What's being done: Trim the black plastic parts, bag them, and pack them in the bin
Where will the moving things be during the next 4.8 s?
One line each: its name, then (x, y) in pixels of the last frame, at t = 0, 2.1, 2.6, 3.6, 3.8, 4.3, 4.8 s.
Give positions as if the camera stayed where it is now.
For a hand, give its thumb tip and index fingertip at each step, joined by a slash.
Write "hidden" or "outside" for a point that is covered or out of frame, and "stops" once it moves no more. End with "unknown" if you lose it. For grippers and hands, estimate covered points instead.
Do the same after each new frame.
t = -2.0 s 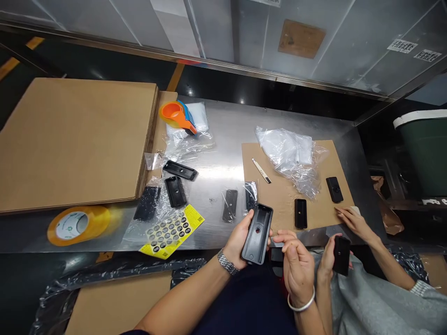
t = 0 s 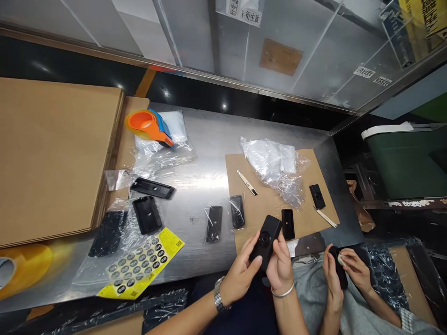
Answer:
black plastic shell: (265, 244) (261, 227) stops
small clear plastic bag: hidden (296, 178) (269, 218) (261, 248) (271, 246) (263, 235) (240, 217)
left hand: (261, 257)/(261, 232) (249, 220)/(247, 218) (259, 215)/(265, 210) (254, 237)/(251, 231) (271, 254)/(265, 261) (250, 246)/(257, 240) (240, 221)/(240, 215)
right hand: (275, 241)/(273, 228) (291, 175)/(287, 177) (254, 230)/(252, 227) (275, 252)/(277, 258) (264, 259)/(268, 265) (262, 253)/(262, 256) (253, 237)/(264, 229)

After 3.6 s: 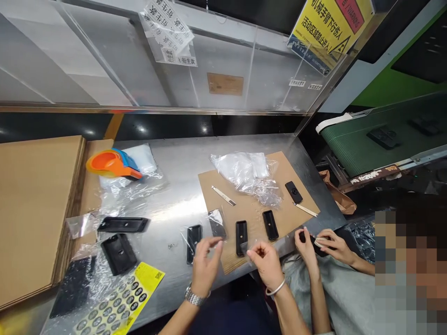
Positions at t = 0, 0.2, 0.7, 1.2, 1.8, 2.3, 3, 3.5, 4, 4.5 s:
black plastic shell: (242, 237) (242, 237) (242, 237) (242, 235) (240, 258) (247, 257) (245, 260) (245, 254) (240, 256) (243, 233)
small clear plastic bag: (234, 251) (243, 247) (237, 239) (213, 228) (228, 226) (232, 227) (236, 234) (239, 237) (242, 253) (243, 233)
left hand: (225, 242)/(223, 238) (241, 253)/(238, 262) (225, 253)/(233, 245) (213, 231)/(214, 227) (231, 232)/(235, 229) (229, 236)/(233, 232) (233, 237)/(236, 242) (242, 249)/(244, 251) (239, 247)/(244, 248) (237, 232)/(241, 229)
right hand: (247, 251)/(251, 256) (238, 261)/(242, 266) (237, 256)/(236, 259) (235, 246)/(246, 235) (246, 278)/(243, 253) (253, 270)/(255, 249) (249, 272)/(251, 257) (246, 263)/(248, 247) (247, 256)/(246, 247) (254, 235)/(250, 234)

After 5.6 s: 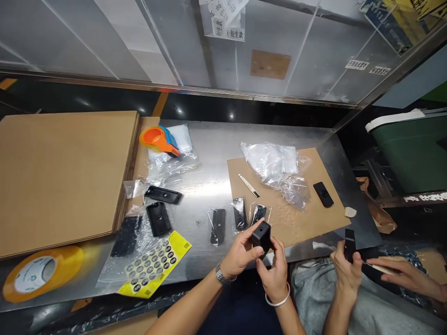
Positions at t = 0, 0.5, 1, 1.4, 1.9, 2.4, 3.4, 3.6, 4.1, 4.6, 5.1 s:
black plastic shell: (262, 238) (256, 254) (255, 256) (257, 256) (244, 246) (242, 251) (243, 256) (242, 255) (245, 256) (246, 256) (248, 261)
left hand: (262, 250)/(264, 221) (248, 268)/(255, 230) (249, 277)/(255, 235) (252, 280)/(257, 237) (229, 224)/(251, 226) (227, 227)/(251, 232) (232, 232)/(249, 233) (230, 229)/(249, 233) (231, 235)/(243, 220) (235, 231)/(250, 224) (240, 235)/(252, 226)
right hand: (260, 255)/(270, 238) (257, 268)/(268, 250) (256, 271)/(266, 252) (251, 272)/(262, 250) (249, 282)/(256, 255) (247, 290)/(251, 277) (254, 302)/(240, 299) (255, 300)/(247, 307) (250, 288)/(253, 304) (257, 284)/(254, 296) (253, 290)/(257, 305)

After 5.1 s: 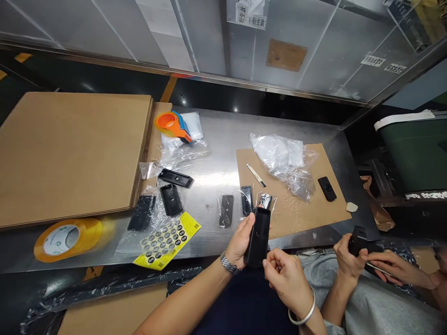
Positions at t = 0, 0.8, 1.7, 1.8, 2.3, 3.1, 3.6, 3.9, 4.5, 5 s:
black plastic shell: (258, 238) (266, 238) (276, 233) (276, 233) (276, 232) (276, 231) stops
left hand: (254, 213)/(262, 209) (263, 223)/(262, 207) (267, 254)/(273, 229) (266, 254)/(273, 228) (269, 252)/(274, 228) (268, 253)/(273, 226) (269, 250)/(274, 226) (270, 247)/(274, 226) (269, 236)/(273, 223) (271, 236)/(272, 222)
right hand: (264, 261)/(268, 273) (274, 250)/(266, 234) (269, 251)/(274, 231) (270, 252)/(275, 232) (271, 251)/(275, 232) (270, 251)/(276, 231) (268, 250)/(276, 231) (268, 251)/(276, 231) (274, 245)/(275, 228) (269, 246)/(274, 228)

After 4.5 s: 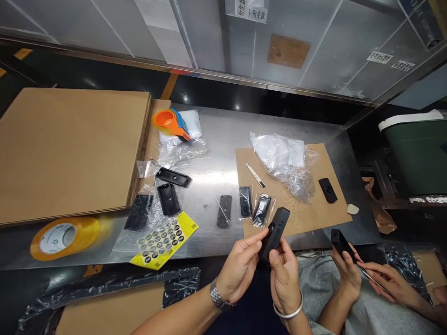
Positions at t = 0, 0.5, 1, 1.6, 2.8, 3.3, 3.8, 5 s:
black plastic shell: (275, 234) (273, 232) (275, 235) (276, 234) (269, 232) (269, 232) (271, 230) (279, 223)
left hand: (265, 242)/(270, 228) (268, 241)/(270, 226) (263, 267)/(271, 231) (268, 256)/(272, 231) (270, 260)/(267, 230) (267, 260)/(265, 230) (267, 249)/(269, 229) (254, 211)/(255, 211)
right hand: (271, 250)/(273, 232) (265, 252)/(272, 232) (272, 251)/(275, 233) (271, 251)/(276, 233) (273, 248)/(270, 235) (272, 257)/(268, 232) (279, 241)/(269, 233) (278, 222)/(286, 222)

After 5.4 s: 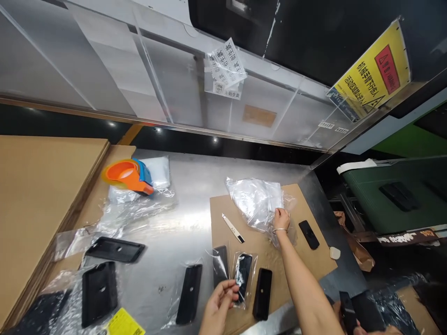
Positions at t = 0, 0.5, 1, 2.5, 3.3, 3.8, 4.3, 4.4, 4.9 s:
small clear plastic bag: (284, 214) (281, 214) (280, 220) (287, 227) (261, 282) outside outside outside (252, 319)
right hand: (277, 209)/(278, 208) (273, 205)/(276, 204) (280, 202)/(280, 203) (292, 245)/(289, 242) (252, 318)/(244, 309) (278, 303)/(264, 305) (269, 333)/(265, 331) (271, 330)/(265, 332) outside

